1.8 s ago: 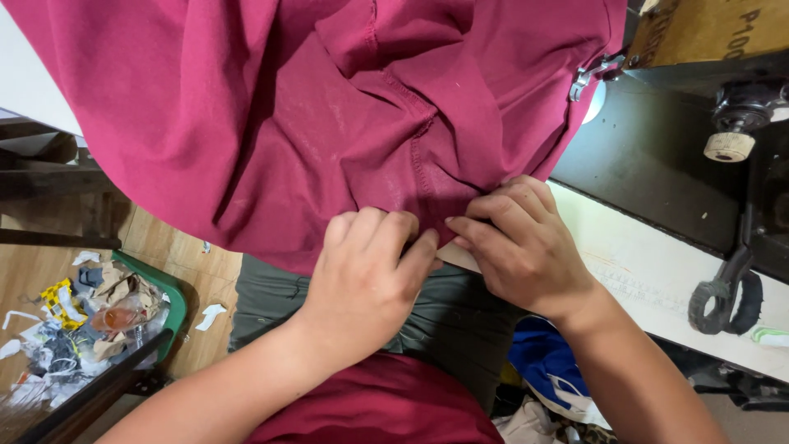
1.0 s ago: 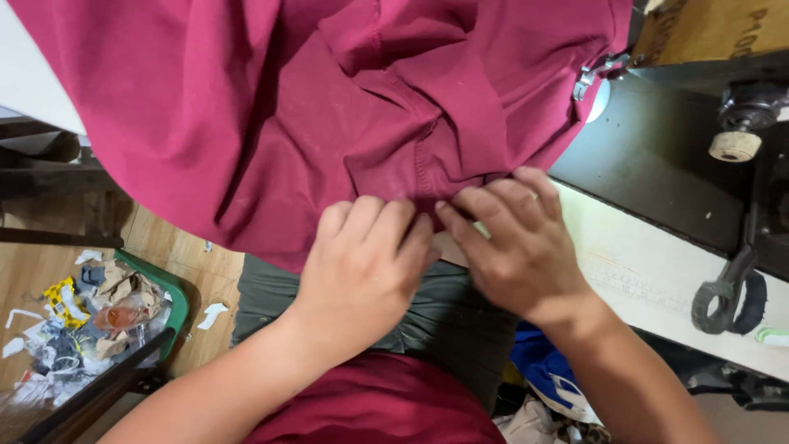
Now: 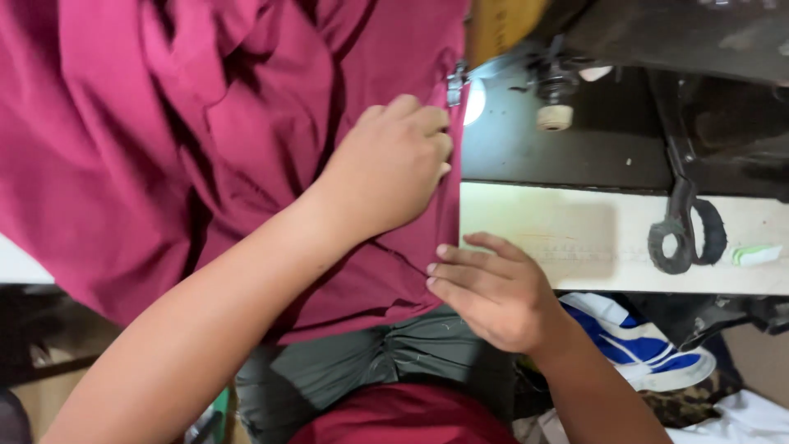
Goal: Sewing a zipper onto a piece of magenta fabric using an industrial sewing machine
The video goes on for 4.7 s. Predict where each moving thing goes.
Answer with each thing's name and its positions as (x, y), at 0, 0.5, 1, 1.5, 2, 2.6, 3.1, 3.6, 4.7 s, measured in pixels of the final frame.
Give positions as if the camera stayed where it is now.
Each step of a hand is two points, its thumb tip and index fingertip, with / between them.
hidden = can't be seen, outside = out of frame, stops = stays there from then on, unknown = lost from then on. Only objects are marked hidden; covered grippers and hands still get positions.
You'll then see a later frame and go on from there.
magenta fabric garment: (228, 130) (265, 102) (233, 110) (236, 126) (240, 130) (233, 116) (224, 111) (219, 113) (232, 118)
left hand: (448, 170)/(434, 160) (429, 298)/(436, 270) (435, 320)/(426, 313) (426, 317)/(422, 301) (417, 315)/(411, 302) (382, 296)/(389, 282) (385, 304)/(385, 302) (417, 295)/(415, 287) (422, 287)/(413, 287)
right hand: (447, 298)/(430, 286) (451, 284)/(443, 281) (482, 132)/(449, 150) (467, 170)/(474, 185) (454, 170)/(475, 181) (458, 149)/(460, 177) (440, 167)/(426, 165) (449, 242)/(416, 227) (433, 272)/(421, 228)

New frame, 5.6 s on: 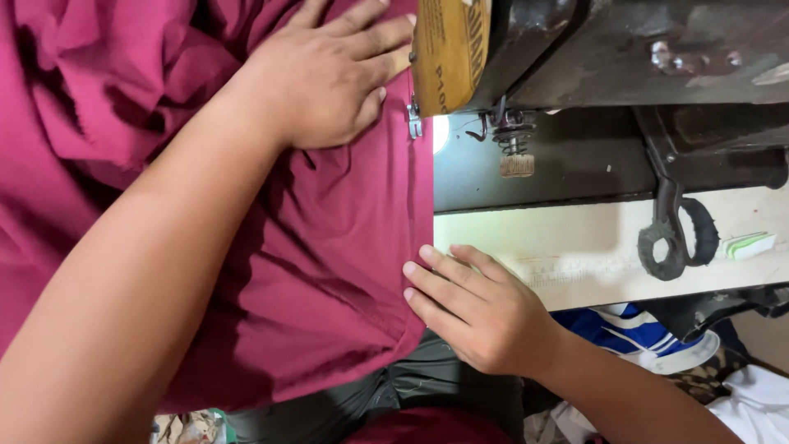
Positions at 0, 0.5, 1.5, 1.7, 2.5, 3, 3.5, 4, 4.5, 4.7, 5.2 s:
magenta fabric garment: (191, 166) (191, 167) (209, 139) (208, 142) (221, 129) (217, 129) (211, 126) (207, 110) (213, 119) (224, 119) (220, 116)
left hand: (386, 96)/(414, 50) (405, 274)/(418, 210) (391, 118)/(410, 91) (394, 116)/(417, 84) (394, 113)/(422, 70) (392, 107)/(419, 62) (391, 91)/(414, 41) unknown
right hand: (434, 312)/(411, 295) (442, 312)/(416, 292) (446, 317)/(414, 293) (446, 313)/(414, 292) (448, 300)/(415, 287) (447, 295)/(417, 279) (447, 273)/(418, 263) (442, 237)/(418, 238) (430, 226)/(412, 222) (429, 243)/(410, 225) (427, 238)/(410, 221)

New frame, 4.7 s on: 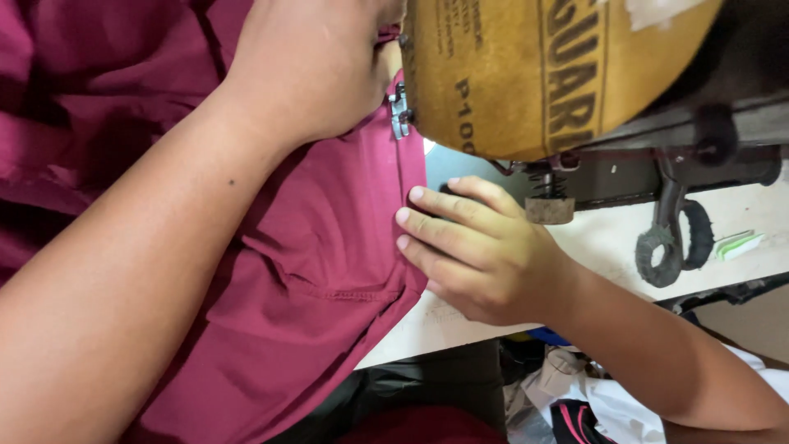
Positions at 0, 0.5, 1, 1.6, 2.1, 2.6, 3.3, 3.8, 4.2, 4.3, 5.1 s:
magenta fabric garment: (142, 117) (135, 114) (101, 130) (91, 220) (84, 253) (68, 250) (65, 217) (45, 219) (24, 235) (26, 239) (89, 130)
left hand: (390, 42)/(380, 36) (392, 28)/(405, 16) outside (336, 366)/(334, 371) (351, 443)/outside (381, 408)/(396, 364) (390, 377)/(396, 348) (433, 357)/(416, 389) (438, 375)/(403, 403) (433, 365)/(385, 375) (383, 130)/(411, 62)
right hand: (426, 273)/(401, 246) (424, 266)/(400, 242) (419, 201)/(395, 186) (407, 266)/(406, 240) (423, 255)/(417, 257) (417, 262)/(407, 256) (440, 243)/(407, 255) (427, 241)/(409, 248) (420, 282)/(395, 267) (422, 286)/(394, 265) (430, 296)/(410, 268)

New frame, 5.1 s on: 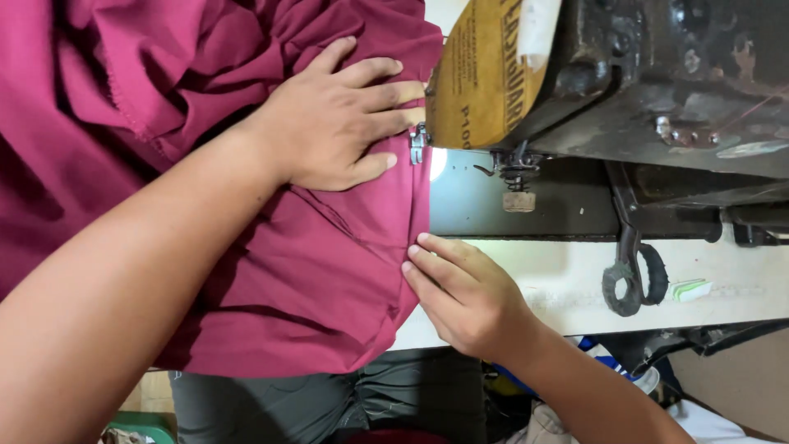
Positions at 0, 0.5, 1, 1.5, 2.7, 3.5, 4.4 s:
magenta fabric garment: (197, 136) (201, 134) (203, 134) (207, 128) (195, 127) (214, 85) (155, 76)
left hand: (396, 163)/(421, 120) (395, 230)/(418, 117) (391, 138)/(424, 93) (389, 106)/(416, 59) unknown
right hand: (421, 289)/(407, 268) (430, 291)/(406, 272) (426, 274)/(404, 258) (416, 234)/(403, 227) (423, 197)/(405, 189) (455, 211)/(439, 201) (442, 296)/(416, 275)

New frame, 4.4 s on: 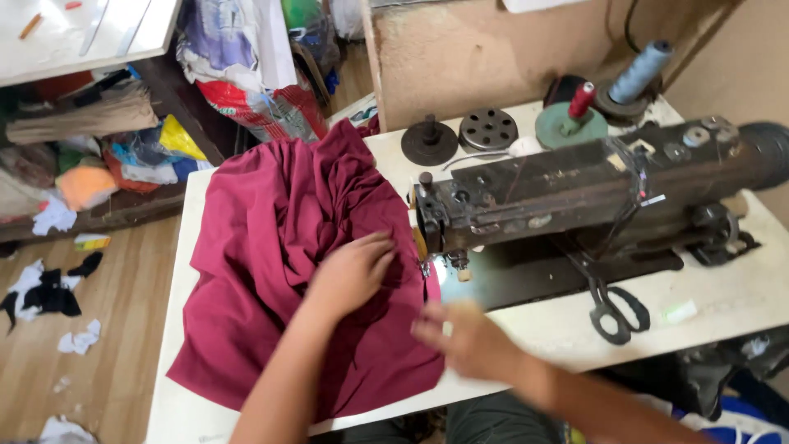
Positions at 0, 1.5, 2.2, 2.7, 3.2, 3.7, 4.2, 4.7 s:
magenta fabric garment: (302, 265) (297, 304) (300, 313) (306, 319) (309, 320) stops
left hand: (384, 253)/(386, 238) outside outside outside outside outside outside outside
right hand: (441, 335)/(422, 324) outside (417, 336)/(404, 338) (434, 356)/(437, 358) (436, 349)/(444, 353) (437, 349)/(446, 348) (428, 356)/(431, 353) (436, 345)/(440, 354)

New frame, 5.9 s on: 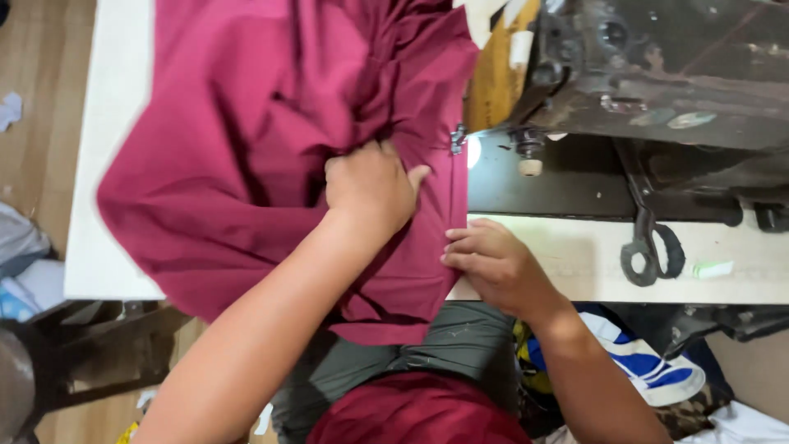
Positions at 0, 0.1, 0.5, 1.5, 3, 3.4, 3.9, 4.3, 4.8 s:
magenta fabric garment: (290, 142) (284, 145) (292, 131) (296, 128) (293, 111) (290, 109) (280, 110) (290, 118) (299, 120)
left hand: (422, 167)/(392, 148) (415, 155)/(406, 144) (443, 129)/(454, 117) (439, 132)/(462, 105) (440, 90)/(460, 61) (435, 86)/(453, 56) (433, 91)/(444, 60) (377, 330)/(371, 290) (314, 318)/(332, 300)
right hand: (457, 262)/(442, 261) (452, 263)/(442, 262) (454, 260)/(449, 263) (459, 249)/(454, 249) (462, 209)/(451, 206) (464, 198)/(450, 200) (460, 213)/(445, 206) (423, 297)/(428, 294) (426, 303)/(428, 296)

